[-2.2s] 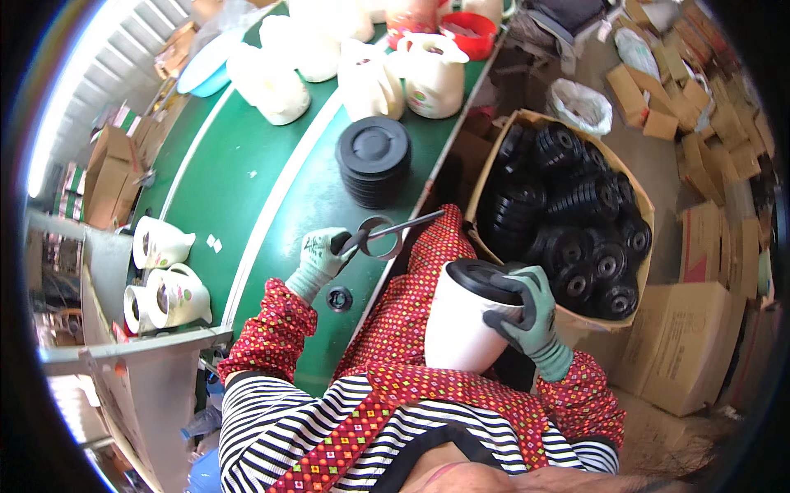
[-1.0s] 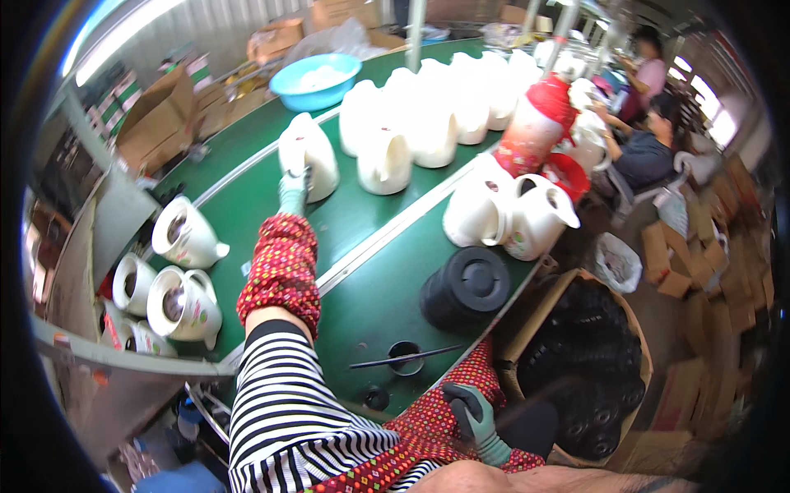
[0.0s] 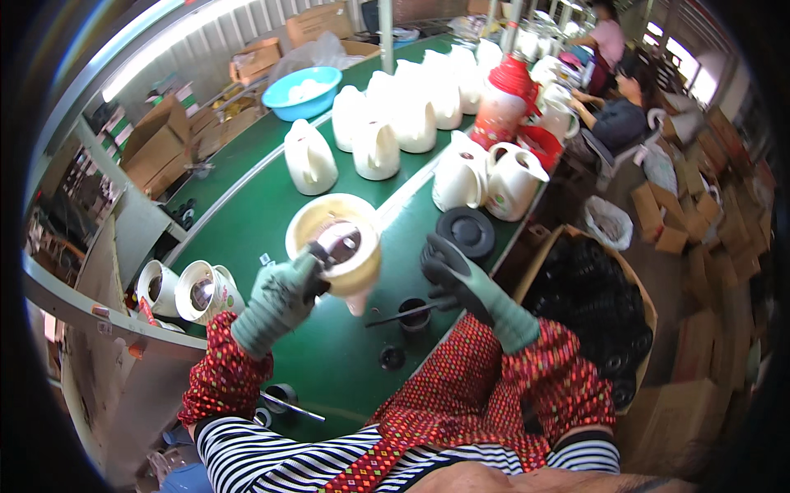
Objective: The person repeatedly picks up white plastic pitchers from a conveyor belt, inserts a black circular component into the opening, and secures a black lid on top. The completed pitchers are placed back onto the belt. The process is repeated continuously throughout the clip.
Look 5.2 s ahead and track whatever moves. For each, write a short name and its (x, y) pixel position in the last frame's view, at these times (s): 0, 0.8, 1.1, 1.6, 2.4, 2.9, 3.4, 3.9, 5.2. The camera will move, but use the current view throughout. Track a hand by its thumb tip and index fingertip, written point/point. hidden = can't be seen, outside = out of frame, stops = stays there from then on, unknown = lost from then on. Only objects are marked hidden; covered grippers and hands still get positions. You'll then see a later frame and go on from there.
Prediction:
white plastic pitcher: (337, 249) (431, 342) (396, 337) (424, 345) (486, 368) (500, 369) (490, 371) (492, 370) (501, 377)
black round pitcher base: (465, 233) (465, 233) (457, 230) (485, 317) (551, 379) (562, 380) (545, 380) (557, 381) hidden
left hand: (322, 286)/(324, 250) (420, 340)/(425, 308) (372, 327)/(393, 313) (415, 344)/(427, 320) (457, 352)/(464, 322) (460, 351)/(465, 321) (456, 346)/(465, 329) (463, 349)/(469, 333) (486, 412)/(506, 385)
right hand: (428, 271)/(427, 251) (491, 311)/(469, 299) (442, 248)/(458, 208) (480, 349)/(495, 279) (540, 408)/(570, 337) (555, 404)/(579, 345) (543, 402)/(562, 345) (541, 402)/(568, 352) (509, 411)/(508, 385)

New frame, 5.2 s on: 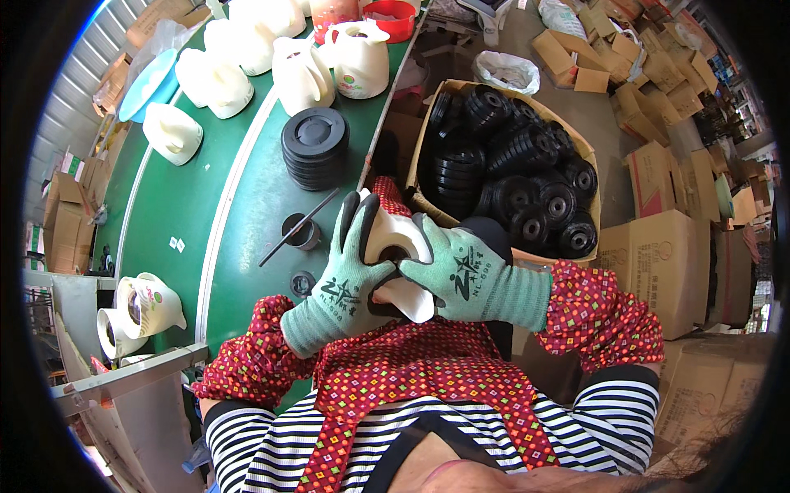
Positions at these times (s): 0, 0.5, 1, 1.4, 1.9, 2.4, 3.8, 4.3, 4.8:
white plastic pitcher: (397, 256) (387, 246) (432, 296) (431, 250) (439, 248) (403, 220) (417, 270) (253, 197) (205, 133)
black round pitcher base: hidden hidden (424, 241) (419, 225) (444, 237) (402, 229) (422, 219) hidden hidden
metal ring wrench with rod handle: (300, 229) (300, 229) (303, 231) (337, 212) (423, 192) (430, 204) (297, 245) (291, 253) (291, 253)
left hand: (399, 302)/(403, 264) (393, 291)/(371, 249) (298, 258)/(289, 210) (314, 235)/(320, 206) (433, 171)/(449, 138) (497, 235)/(503, 192) (277, 269)/(271, 255) (240, 257)/(249, 246) (214, 144)/(209, 151)
right hand: (427, 293)/(408, 263) (449, 246)/(431, 229) (414, 250)/(438, 235) (434, 236)/(422, 212) (415, 184)/(413, 187) (392, 200)/(411, 212) (433, 240)/(443, 215) (375, 184)/(359, 185) (395, 225)/(379, 226)

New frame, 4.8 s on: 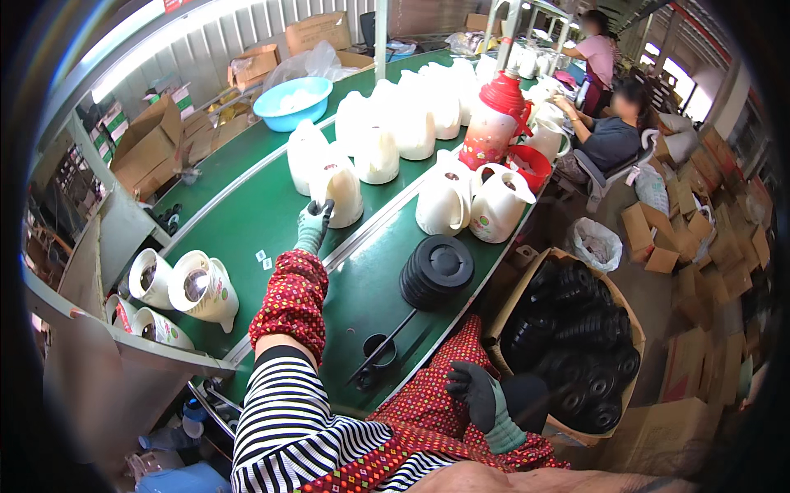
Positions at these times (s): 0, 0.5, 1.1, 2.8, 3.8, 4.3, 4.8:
white plastic pitcher: (202, 288) (202, 287) (397, 331) (412, 373) (458, 399) (457, 399) (435, 412)
black round pitcher base: (444, 261) (444, 261) (444, 261) (473, 361) (518, 394) (520, 393) (504, 417)
left hand: (337, 203)/(328, 204) (217, 302)/(185, 288) (367, 383)/(372, 356) (394, 376)/(400, 358) (423, 365)/(433, 351) (412, 362)/(420, 339) (437, 383)/(449, 372)
right hand: (474, 370)/(457, 364) (469, 372)/(450, 368) (429, 331)/(444, 282) (467, 390)/(488, 320) (532, 390)/(508, 364) (534, 386)/(521, 354) (485, 474)/(496, 410)

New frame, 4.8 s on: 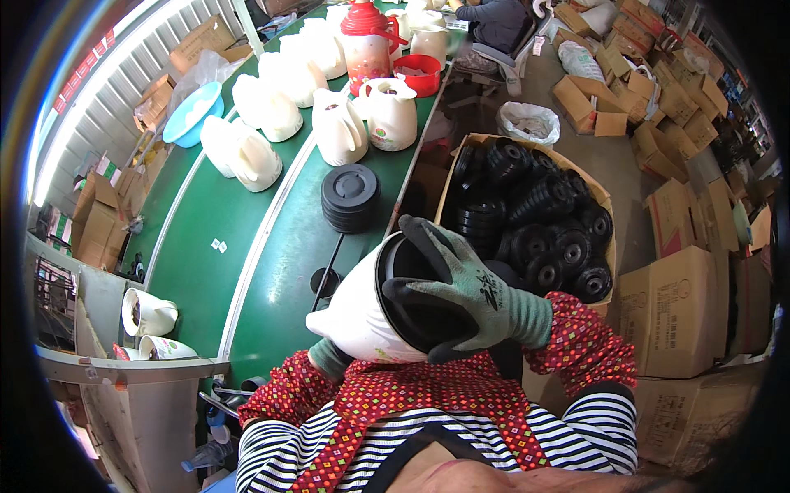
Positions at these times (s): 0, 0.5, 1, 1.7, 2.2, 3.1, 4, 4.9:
white plastic pitcher: (364, 311) (399, 279) (406, 299) (414, 301) (405, 297) (443, 309) (459, 288) (438, 254)
black round pitcher base: (420, 290) (466, 283) hidden hidden hidden (437, 270) (470, 268) (428, 249)
metal ring wrench with rod handle: (325, 281) (325, 281) (325, 281) (325, 281) (325, 281) (335, 277) (452, 233) (437, 246)
left hand: (379, 289)/(389, 276) (351, 261)/(353, 249) (377, 303)/(369, 244) (411, 346)/(414, 302) (412, 333)/(397, 252) (321, 298)/(319, 272) (462, 231)/(469, 205) (434, 233)/(439, 215)
right hand: (432, 359)/(393, 281) (461, 269)/(452, 244) (430, 339)/(411, 288) (428, 340)/(412, 306) (457, 286)/(451, 259) (450, 284)/(444, 267) (439, 240)/(433, 236) (444, 269)/(452, 227)

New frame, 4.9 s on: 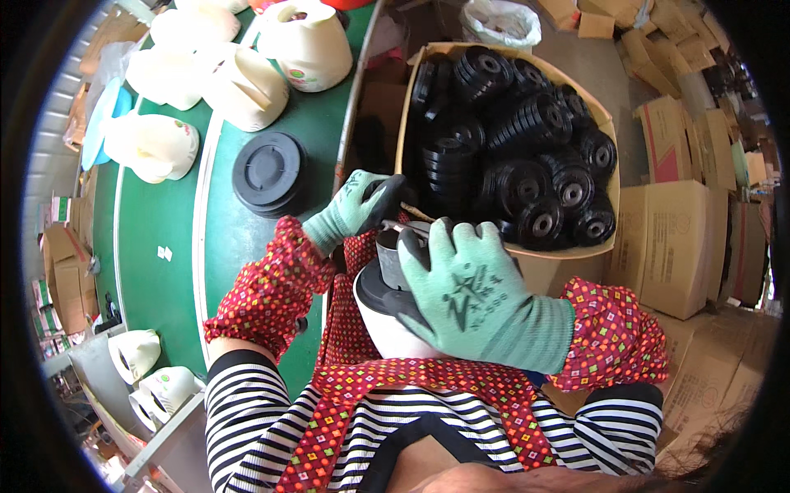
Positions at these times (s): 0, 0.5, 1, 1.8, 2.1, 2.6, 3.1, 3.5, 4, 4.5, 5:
white plastic pitcher: (393, 323) (403, 331) (252, 303) (148, 195) stops
white plastic pitcher: (133, 354) (133, 354) (133, 354) (133, 354) (132, 341) (160, 343) (335, 317) (291, 323) (249, 317) (272, 340) (326, 353)
black round pitcher base: (380, 287) (407, 273) hidden hidden hidden hidden hidden hidden hidden hidden hidden
black round pitcher base: (267, 169) (267, 169) (267, 169) (267, 169) (267, 169) (267, 169) (267, 169) (267, 169) (268, 161) (304, 313) (417, 283)
metal ring wrench with rod handle: (397, 250) (289, 268) (284, 273) (273, 282) stops
left hand: (395, 207)/(398, 181) (278, 280)/(269, 284) (277, 366)/(269, 336) (137, 285)/(118, 310) (137, 330)/(134, 336) (196, 351)/(172, 334) (270, 333)/(238, 288) (289, 330)/(283, 289) (253, 321)/(251, 290) (291, 316)/(291, 286) (271, 330)/(258, 312)
right hand: (409, 296)/(414, 230) (424, 304)/(432, 264) (352, 223)/(327, 235) (358, 260)/(346, 261) (347, 265)/(336, 266) (223, 280)/(236, 227) (398, 276)/(370, 253) (299, 267)/(290, 245) (269, 185)/(260, 139) (325, 353)/(298, 253) (400, 258)/(369, 243)

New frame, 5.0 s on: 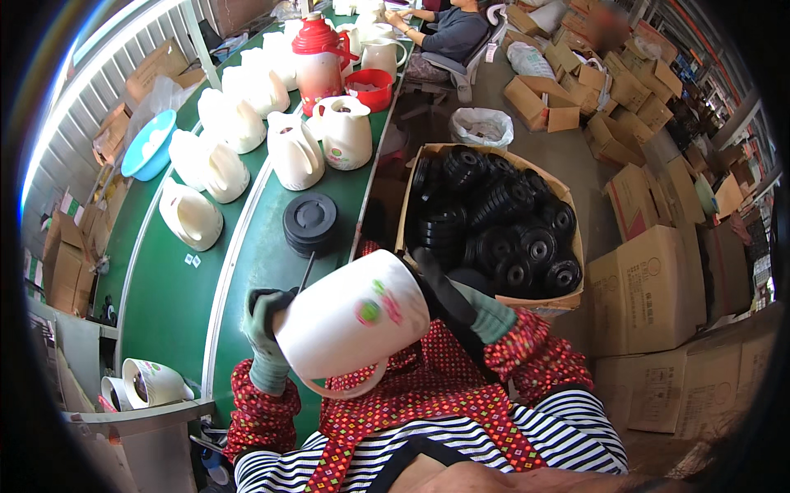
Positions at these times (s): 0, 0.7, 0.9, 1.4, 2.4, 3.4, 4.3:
white plastic pitcher: (353, 317) (367, 311) (378, 309) (349, 349) (372, 323) (381, 317) (421, 340)
black round pitcher base: (420, 286) (430, 281) (446, 299) (401, 328) hidden hidden (412, 301)
metal ring wrench with rod handle: (305, 275) (305, 275) (305, 275) (305, 275) (305, 275) (305, 275) (303, 306)
left hand: (302, 312)/(296, 295) (310, 312)/(312, 292) (318, 292)/(301, 264) (336, 303)/(371, 284) (355, 361)/(363, 299) (393, 363)/(354, 282) (298, 327)/(289, 294)
right hand: (409, 264)/(384, 265) (424, 308)/(424, 242) (425, 270)/(396, 256) (417, 393)/(374, 332) (414, 335)/(383, 308) (424, 283)/(413, 256) (436, 292)/(431, 297)

